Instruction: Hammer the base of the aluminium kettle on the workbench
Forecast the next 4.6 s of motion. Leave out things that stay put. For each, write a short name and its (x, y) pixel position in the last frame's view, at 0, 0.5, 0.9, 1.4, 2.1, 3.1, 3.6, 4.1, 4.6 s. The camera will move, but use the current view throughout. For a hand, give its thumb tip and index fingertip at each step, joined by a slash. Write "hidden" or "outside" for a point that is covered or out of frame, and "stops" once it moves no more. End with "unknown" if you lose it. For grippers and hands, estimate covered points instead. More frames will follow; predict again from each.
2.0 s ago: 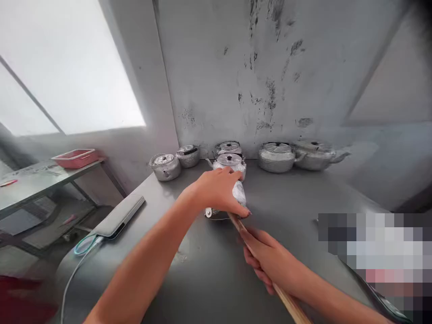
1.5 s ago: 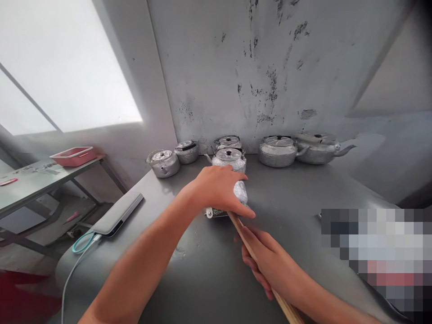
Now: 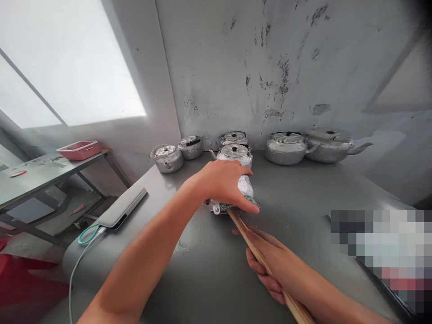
left hand: (260, 212)/(254, 176) (262, 214)/(253, 171) (260, 211)/(251, 174) (260, 215)/(253, 176) (260, 214)/(254, 175) (259, 211)/(254, 174) (260, 211)/(253, 173) (257, 210)/(249, 174) (253, 220)/(249, 176)
right hand: (243, 227)/(236, 234) (246, 228)/(239, 240) (247, 226)/(242, 242) (246, 225)/(242, 242) (246, 230)/(241, 246) (247, 226)/(240, 239) (245, 225)/(239, 240) (246, 229)/(238, 237) (246, 234)/(241, 253)

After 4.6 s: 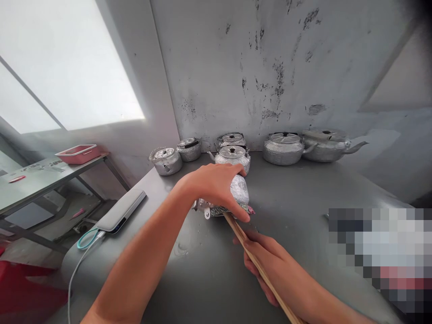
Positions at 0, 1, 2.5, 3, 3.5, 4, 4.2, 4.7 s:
left hand: (250, 221)/(246, 177) (245, 214)/(244, 174) (247, 214)/(245, 173) (254, 211)/(245, 173) stops
right hand: (244, 235)/(240, 255) (246, 229)/(242, 247) (244, 230)/(239, 247) (244, 234)/(235, 248) (244, 235)/(235, 247) (244, 236)/(235, 246) (245, 235)/(237, 248) (245, 231)/(241, 247)

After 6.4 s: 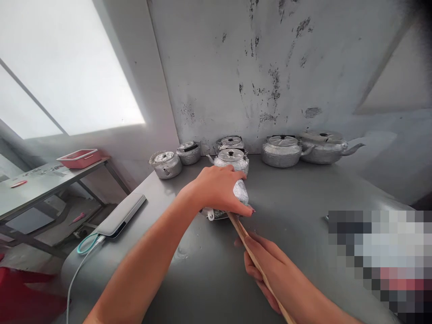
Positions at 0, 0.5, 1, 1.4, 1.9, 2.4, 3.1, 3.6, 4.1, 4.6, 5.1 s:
left hand: (255, 214)/(247, 181) (255, 214)/(248, 181) (255, 214)/(249, 181) (250, 221)/(249, 182) (238, 222)/(236, 179) (245, 217)/(245, 177) (250, 214)/(243, 176) (247, 209)/(238, 172) (250, 211)/(240, 175) (253, 217)/(244, 177) (255, 221)/(248, 177)
right hand: (247, 232)/(242, 253) (246, 233)/(242, 255) (246, 234)/(239, 249) (242, 232)/(236, 246) (234, 226)/(230, 242) (243, 239)/(240, 256) (243, 232)/(241, 256) (244, 231)/(241, 251) (244, 233)/(241, 256) (244, 228)/(243, 254) (243, 233)/(239, 254)

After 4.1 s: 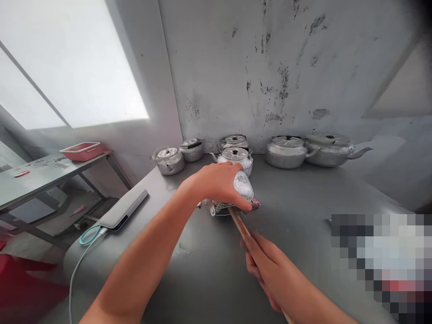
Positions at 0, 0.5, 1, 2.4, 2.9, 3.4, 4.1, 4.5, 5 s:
wooden-handled hammer: (259, 264) (264, 268) (261, 269) (265, 269) (265, 269) (262, 267) (259, 254) (260, 248) (259, 247)
left hand: (254, 210)/(245, 174) (257, 217)/(249, 176) (259, 221)/(252, 177) (259, 218)/(251, 177) (259, 218)/(251, 176) (261, 213)/(248, 176) (248, 194)/(241, 167) (250, 189)/(243, 171) (253, 186)/(243, 172)
right hand: (247, 232)/(243, 255) (247, 227)/(245, 252) (246, 232)/(241, 253) (248, 226)/(245, 250) (249, 228)/(245, 250) (249, 235)/(243, 255) (248, 237)/(247, 254) (250, 235)/(235, 215) (252, 234)/(239, 212)

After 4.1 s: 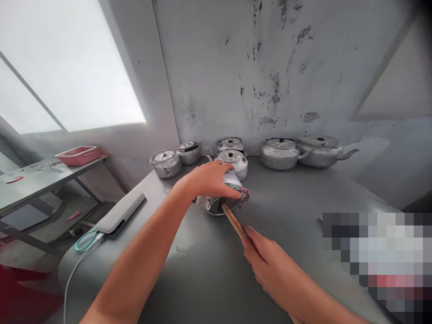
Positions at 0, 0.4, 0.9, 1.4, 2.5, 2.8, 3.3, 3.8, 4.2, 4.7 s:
wooden-handled hammer: (254, 254) (255, 248) (255, 247) (257, 246) (255, 245) (255, 245) (258, 252) stops
left hand: (243, 195)/(236, 169) (244, 190)/(239, 173) (248, 188)/(238, 174) (249, 189)/(239, 176) (250, 190)/(240, 177) (250, 191)/(240, 177) (250, 190)/(240, 177) (244, 194)/(241, 175) (247, 194)/(243, 176) (249, 197)/(244, 177)
right hand: (243, 238)/(243, 255) (246, 235)/(232, 216) (247, 234)/(235, 213) (248, 234)/(248, 252) (246, 233)/(251, 252) (246, 234)/(253, 253) (247, 236)/(249, 254) (245, 228)/(246, 250) (245, 230)/(243, 244) (246, 226)/(239, 231)

